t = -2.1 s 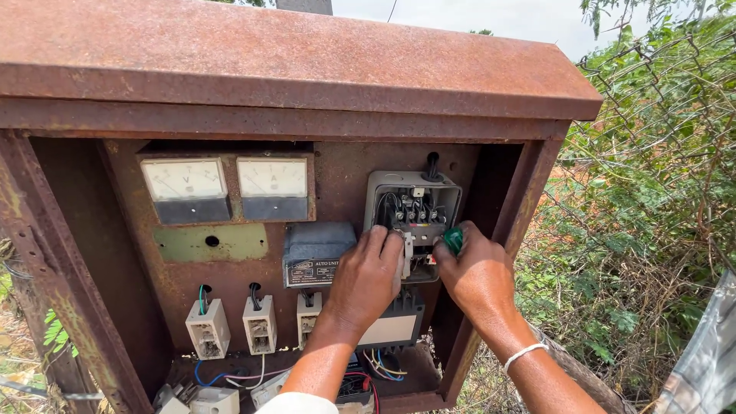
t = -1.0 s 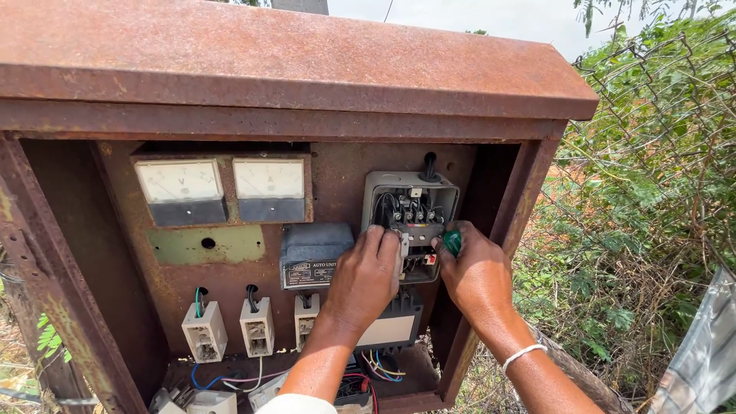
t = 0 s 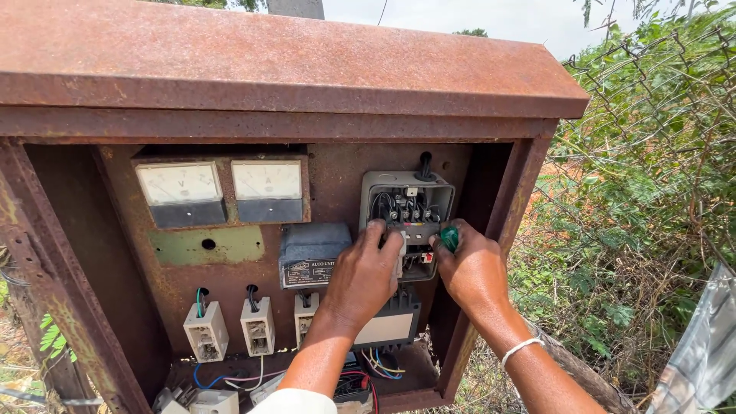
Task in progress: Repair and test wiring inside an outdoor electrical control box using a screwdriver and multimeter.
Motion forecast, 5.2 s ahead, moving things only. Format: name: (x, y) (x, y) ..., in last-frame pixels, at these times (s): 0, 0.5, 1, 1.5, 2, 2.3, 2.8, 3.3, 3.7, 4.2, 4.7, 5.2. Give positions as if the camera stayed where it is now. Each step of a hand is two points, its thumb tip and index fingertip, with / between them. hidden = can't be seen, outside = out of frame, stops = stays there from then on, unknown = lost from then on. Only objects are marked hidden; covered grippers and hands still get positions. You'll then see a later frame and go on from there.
green-handled screwdriver: (449, 238) (452, 238) (450, 239) (453, 236) (449, 237) (455, 243) (441, 284) (357, 237) (336, 234) (334, 224) (335, 237) (386, 259)
grey contactor cover with lever: (413, 233) (414, 233) (415, 232) (413, 233) (413, 233) (415, 241) (393, 281) (312, 238) (307, 237) (309, 235) (312, 233) (332, 233)
left hand: (390, 258)/(395, 238) (394, 251)/(392, 235) (385, 258)/(396, 235) (393, 256)/(393, 239) (387, 258)/(394, 240) (395, 268)/(396, 248) (368, 292)/(368, 279) (280, 247)/(278, 236) (275, 236)/(272, 234) (295, 243)/(287, 231) (314, 242)/(302, 235) (332, 254)/(324, 242)
right hand: (434, 239)/(443, 236) (438, 239)/(445, 231) (438, 240)/(446, 226) (435, 236)/(450, 247) (436, 234)/(448, 249) (435, 240)/(446, 250) (414, 281)/(422, 295) (333, 238)/(340, 241) (325, 236)/(335, 216) (325, 227)/(336, 215) (325, 247)/(329, 224) (366, 257)/(359, 249)

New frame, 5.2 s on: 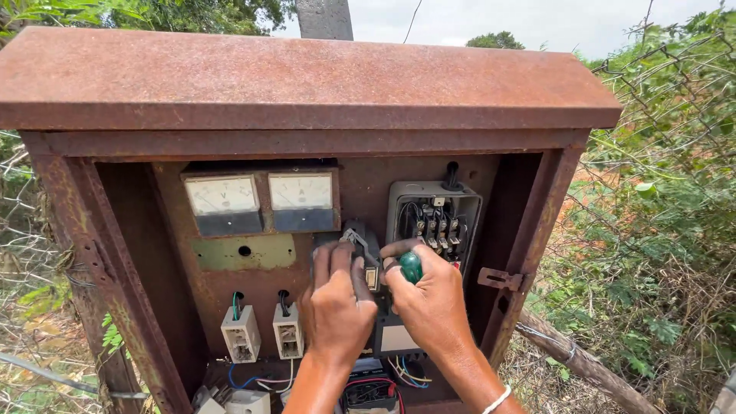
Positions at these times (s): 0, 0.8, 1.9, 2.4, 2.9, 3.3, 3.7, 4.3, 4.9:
green-handled screwdriver: (411, 268) (434, 294) (409, 297) (408, 299) (408, 298) (409, 298) (409, 298) (411, 299) (415, 300)
left hand: (358, 262)/(352, 251) (425, 314)/(427, 303) (459, 285)/(438, 250) (455, 284)/(436, 251) (454, 281)/(435, 250) (455, 282)/(437, 252) (454, 283)/(436, 251) (455, 288)/(437, 253) (461, 289)/(438, 256)
right hand: (391, 266)/(384, 258) (467, 295)/(449, 282) (445, 244)/(446, 234) (446, 248)/(442, 232) (445, 244)/(438, 236) (451, 260)/(437, 235) (445, 258)/(435, 239) (444, 260)/(431, 234) (445, 252)/(440, 237)

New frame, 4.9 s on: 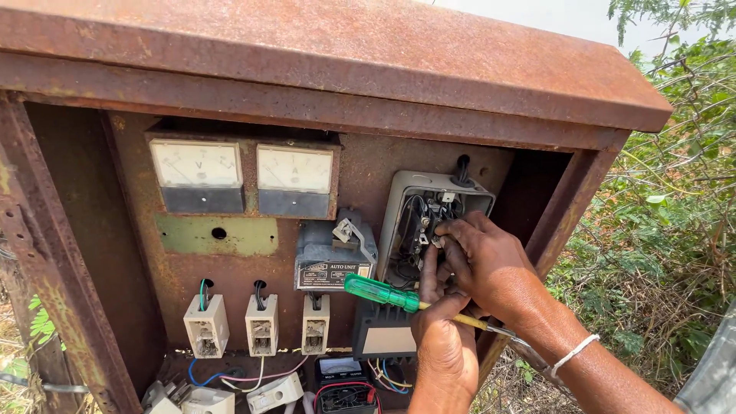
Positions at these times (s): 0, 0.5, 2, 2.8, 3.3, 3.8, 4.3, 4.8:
green-handled screwdriver: (406, 300) (404, 299) (412, 301) (410, 303) (401, 304) (398, 303) (392, 308) (391, 302)
left hand: (463, 293)/(435, 250) (463, 292)/(431, 251) (465, 304)/(439, 250) (465, 303)/(436, 243) (458, 294)/(441, 246) (454, 288)/(440, 245) (448, 296)/(429, 248) (446, 300)/(431, 247)
right hand: (448, 248)/(443, 230) (461, 226)/(457, 219) (453, 257)/(446, 233) (452, 253)/(441, 233) (444, 244)/(447, 239) (443, 237)/(450, 238) (433, 244)/(443, 243) (432, 241)/(443, 245)

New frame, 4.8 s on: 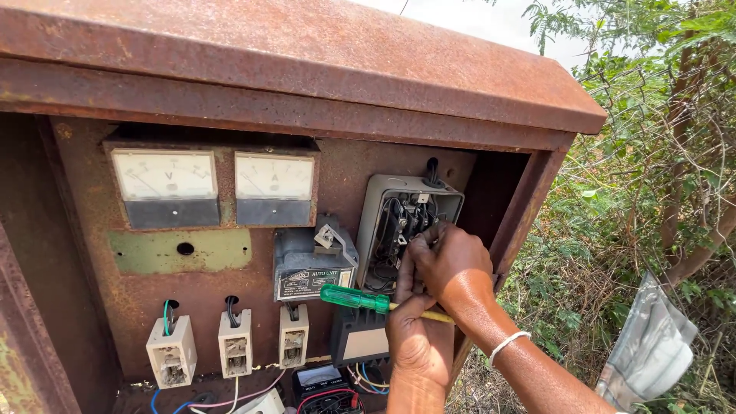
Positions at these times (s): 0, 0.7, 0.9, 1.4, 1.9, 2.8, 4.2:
green-handled screwdriver: (379, 304) (381, 308) (374, 308) (379, 307) (388, 298) (398, 293) (394, 293)
left hand: (434, 296)/(413, 247) (437, 299)/(415, 250) (431, 304)/(420, 256) (434, 310)/(433, 265) (443, 297)/(418, 250) (453, 291)/(415, 245) (450, 289)/(412, 245)
right hand: (415, 240)/(424, 244) (453, 233)/(451, 243) (478, 248)/(474, 255) (473, 249)/(465, 257) (431, 247)/(427, 234) (435, 248)/(425, 226) (472, 205)/(457, 211)

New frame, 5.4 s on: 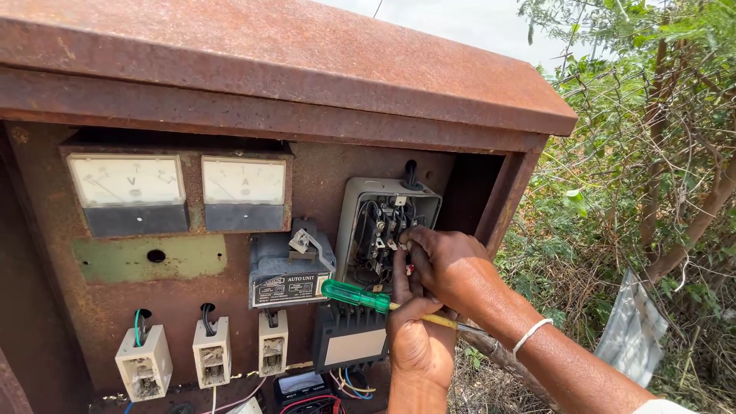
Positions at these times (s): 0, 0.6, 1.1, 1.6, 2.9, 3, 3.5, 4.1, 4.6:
right hand: (414, 253)/(407, 235) (417, 257)/(405, 237) (417, 259)/(407, 233) (423, 272)/(403, 229) (417, 262)/(404, 233) (417, 259)/(405, 233) (416, 254)/(407, 234) (410, 245)/(413, 238) (411, 243)/(417, 246)

